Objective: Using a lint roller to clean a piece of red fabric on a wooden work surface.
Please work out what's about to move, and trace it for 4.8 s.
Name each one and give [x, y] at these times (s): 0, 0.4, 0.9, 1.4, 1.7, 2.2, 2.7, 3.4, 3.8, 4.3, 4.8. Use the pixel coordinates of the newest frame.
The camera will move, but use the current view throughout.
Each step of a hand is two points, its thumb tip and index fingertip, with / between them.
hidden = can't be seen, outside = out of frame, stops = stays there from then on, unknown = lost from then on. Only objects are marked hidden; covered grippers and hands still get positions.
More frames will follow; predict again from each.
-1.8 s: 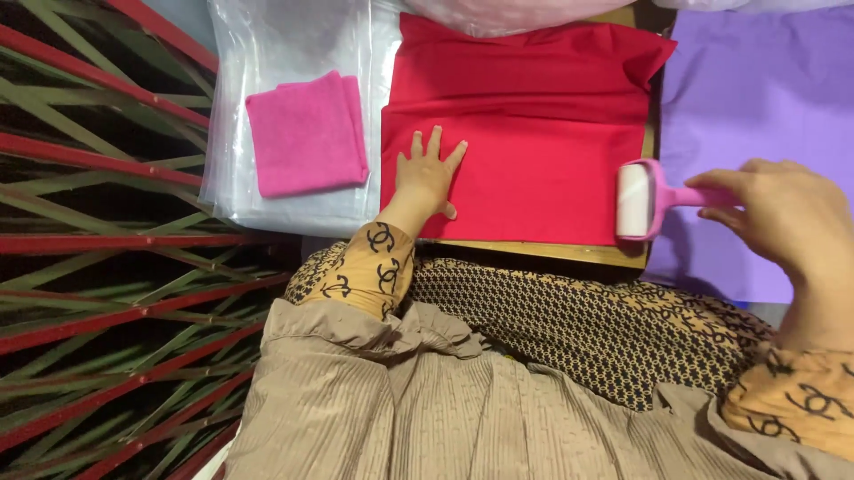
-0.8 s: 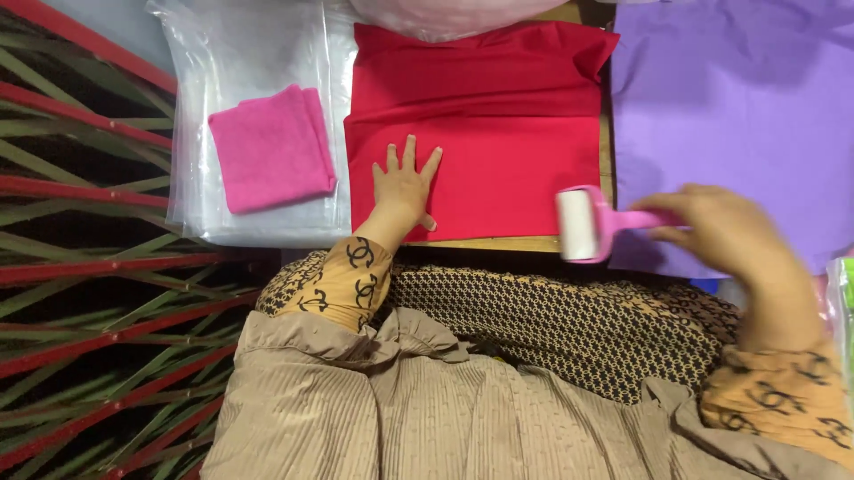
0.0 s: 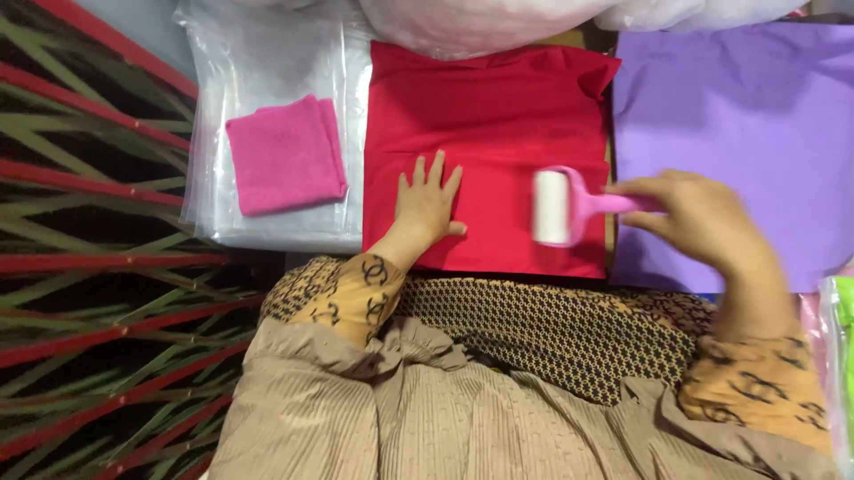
pink lint roller: [574, 205] [608, 199] [551, 183] [538, 175] [571, 153] [599, 149] [616, 152] [557, 118] [611, 126] [602, 136] [603, 152]
red fabric: [487, 160] [491, 160] [490, 165] [485, 167] [487, 164] [496, 166] [485, 174] [477, 183] stops
left hand: [467, 235]/[458, 166] [467, 242]/[465, 167] [453, 266]/[461, 199] [447, 280]/[451, 221] [466, 220]/[452, 180] [482, 233]/[474, 164] [466, 253]/[459, 182] [465, 205]/[459, 149] [461, 198]/[451, 122] [463, 193]/[449, 123] [454, 141]/[446, 115]
right hand: [618, 220]/[610, 192] [642, 205]/[635, 186] [593, 193]/[586, 169] [582, 187]/[575, 162] [607, 170]/[606, 144] [635, 156]/[632, 133] [640, 150]/[641, 138] [596, 126]/[601, 106] [650, 129]/[648, 110] [640, 142]/[636, 124] [643, 167]/[643, 145]

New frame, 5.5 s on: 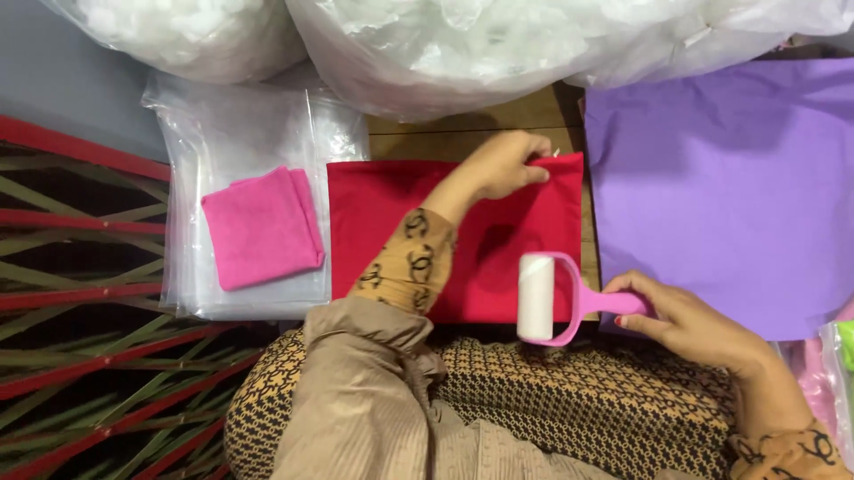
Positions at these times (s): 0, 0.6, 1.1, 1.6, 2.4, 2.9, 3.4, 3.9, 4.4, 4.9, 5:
pink lint roller: [566, 299] [539, 222] [641, 284] [540, 134] [417, 237] [502, 241] [561, 238] [546, 193] [612, 252] [581, 285] [619, 277]
red fabric: [467, 243] [453, 259] [416, 308] [465, 234] [468, 214] [466, 230] [473, 226] [468, 210] [457, 216] stops
left hand: [547, 178]/[535, 170] [491, 186]/[497, 179] [204, 276]/[198, 271] [320, 141]/[319, 138] [381, 279]/[372, 216] [405, 294]/[392, 231] [433, 278]/[425, 220] [413, 230]/[402, 157] [378, 276]/[374, 215] [405, 314]/[399, 267] [407, 306]/[398, 267]
right hand: [613, 321]/[601, 305] [552, 266]/[577, 220] [728, 317]/[729, 289] [623, 125]/[634, 130] [468, 250]/[460, 225] [554, 255]/[539, 228] [606, 255]/[599, 225] [592, 209]/[582, 180] [651, 266]/[644, 237] [625, 293]/[617, 270] [660, 293]/[651, 267]

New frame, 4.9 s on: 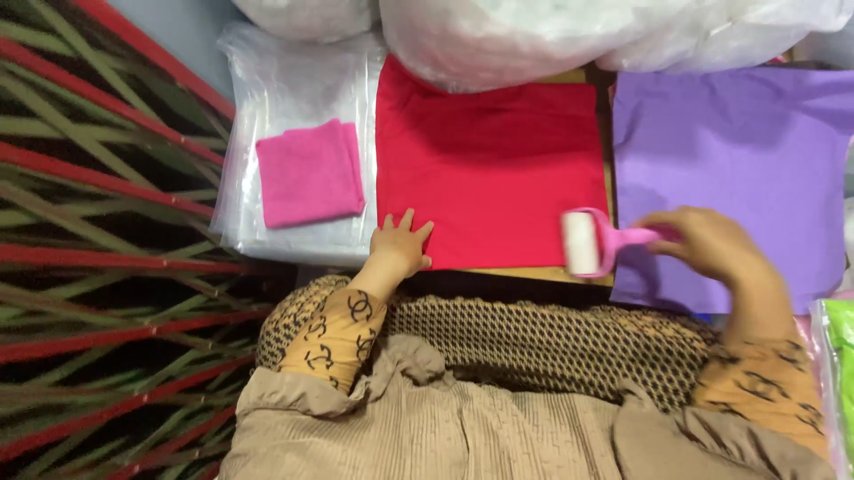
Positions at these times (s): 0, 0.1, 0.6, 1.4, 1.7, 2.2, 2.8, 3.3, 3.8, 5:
pink lint roller: [599, 241] [634, 236] [630, 240] [507, 231] [626, 208] [616, 177] [630, 148] [583, 198] [566, 237] [574, 225]
left hand: [433, 260]/[430, 220] [435, 254]/[428, 221] [441, 254]/[436, 195] [447, 248]/[434, 184] [442, 250]/[433, 182] [438, 242]/[427, 174] [435, 237]/[425, 177] [435, 255]/[433, 186] [445, 260]/[445, 187] [560, 118]/[564, 83]
right hand: [640, 246]/[633, 229] [672, 247]/[664, 227] [669, 250]/[661, 228] [558, 238]/[544, 216] [655, 213]/[649, 197] [648, 181]/[641, 163] [662, 155]/[658, 129] [626, 210]/[620, 187] [615, 245]/[599, 226] [592, 270]/[602, 248]

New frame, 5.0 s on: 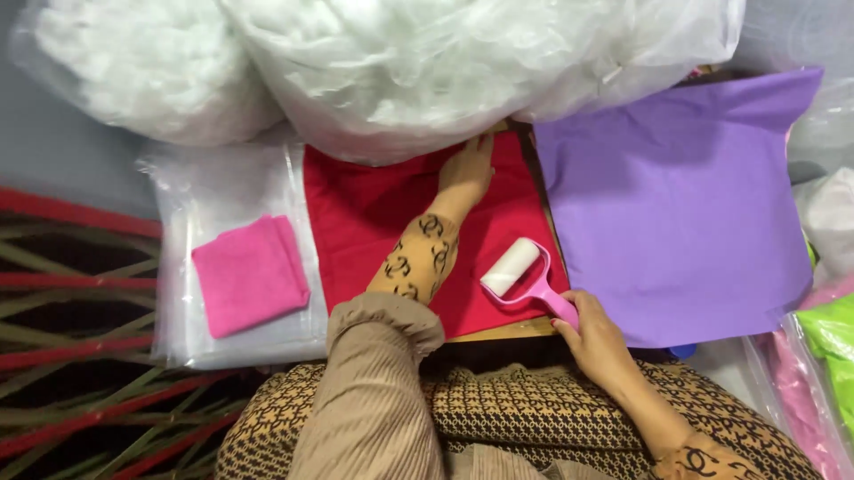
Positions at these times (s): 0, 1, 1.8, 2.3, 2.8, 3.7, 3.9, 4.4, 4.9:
pink lint roller: [527, 279] [546, 290] [523, 192] [489, 170] [420, 240] [531, 288] [424, 314] [499, 250] [454, 230]
red fabric: [434, 233] [452, 317] [440, 267] [433, 249] [439, 248] [437, 249] [433, 244] [436, 247] [429, 231]
left hand: [492, 172]/[489, 137] [337, 264]/[345, 237] [279, 166]/[280, 162] [309, 184]/[297, 165] [352, 307]/[349, 251] [374, 328]/[360, 280] [373, 320]/[362, 280] [381, 302]/[372, 265] [375, 293]/[361, 239]
right hand: [553, 325]/[559, 298] [599, 354]/[596, 303] [579, 207]/[572, 177] [527, 160]/[520, 146] [465, 242]/[448, 223] [557, 301]/[546, 273] [471, 323]/[456, 301] [533, 292]/[532, 267] [494, 245]/[487, 222]

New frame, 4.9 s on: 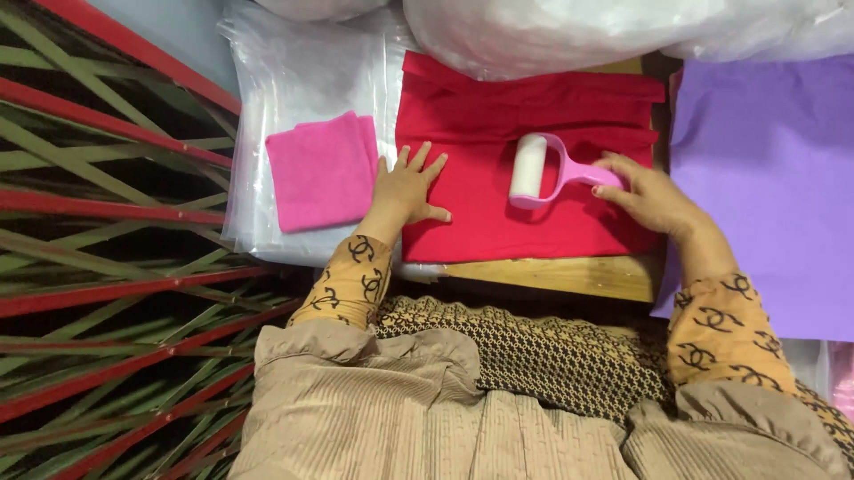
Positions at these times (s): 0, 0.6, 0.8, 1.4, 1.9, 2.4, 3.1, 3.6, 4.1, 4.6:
pink lint roller: [550, 171] [639, 224] [480, 255] [521, 251] [552, 222] [616, 205] [516, 149] [566, 188] [679, 208] [758, 133]
red fabric: [523, 167] [525, 170] [525, 172] [516, 179] [516, 185] [519, 188] [519, 192] [515, 187] [518, 193] [517, 185]
left hand: [449, 220]/[443, 160] [429, 255]/[425, 184] [430, 260]/[422, 197] [409, 269]/[410, 212] [444, 248]/[437, 190] [455, 225]/[441, 168] [473, 157]/[469, 124] [471, 183]/[468, 147] [485, 280]/[479, 234] [535, 280]/[534, 245]
right hand: [593, 196]/[590, 170] [672, 245]/[674, 214] [530, 261]/[521, 236] [573, 269]/[567, 240] [596, 243]/[594, 214] [655, 221]/[653, 194] [562, 160]/[561, 132] [620, 206]/[614, 180] [733, 245]/[737, 215] [763, 194]/[777, 177]

